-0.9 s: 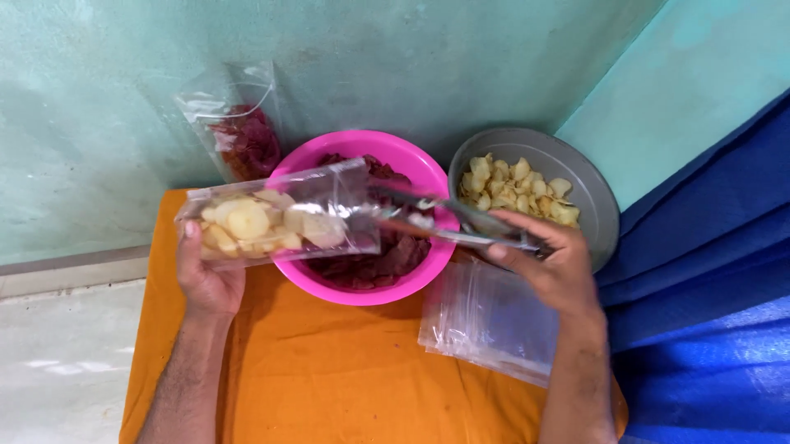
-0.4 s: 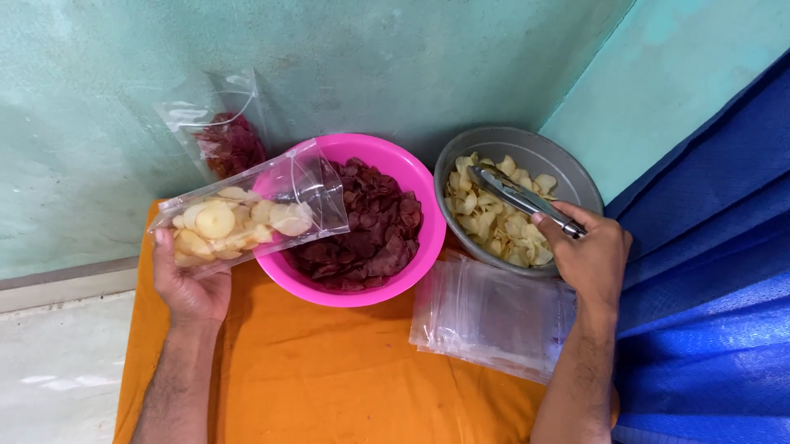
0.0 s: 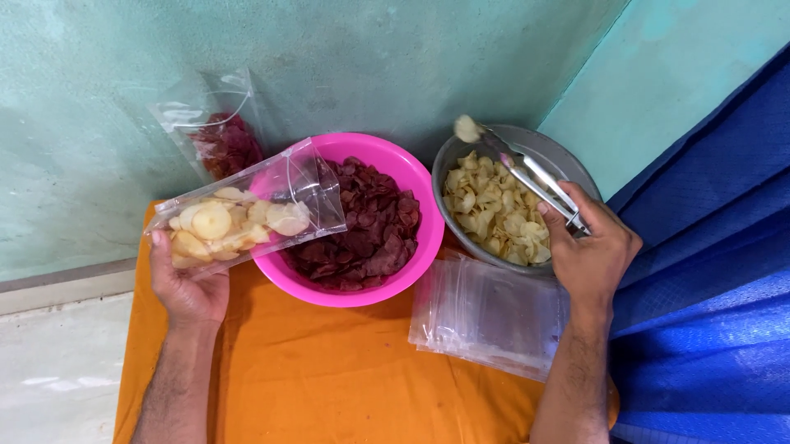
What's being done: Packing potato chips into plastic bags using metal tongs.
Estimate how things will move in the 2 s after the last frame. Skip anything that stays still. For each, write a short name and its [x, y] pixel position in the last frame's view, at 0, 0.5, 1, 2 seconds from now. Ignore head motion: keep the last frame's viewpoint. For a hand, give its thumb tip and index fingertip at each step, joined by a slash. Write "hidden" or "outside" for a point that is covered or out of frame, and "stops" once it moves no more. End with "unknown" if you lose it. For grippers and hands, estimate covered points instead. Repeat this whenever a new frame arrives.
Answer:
clear plastic bag of yellow chips: [248, 213] [267, 223] [278, 237] [248, 207]
metal tongs: [533, 178] [422, 230] [357, 253] [553, 181]
single yellow potato chip: [467, 128] [310, 206] hidden hidden
left hand: [153, 229]/[183, 204] [174, 224]/[198, 204] [187, 228]/[200, 206] [153, 216]/[203, 208]
right hand: [544, 199]/[562, 181] [451, 257]/[460, 231] [398, 274]/[396, 250] [557, 197]/[585, 190]

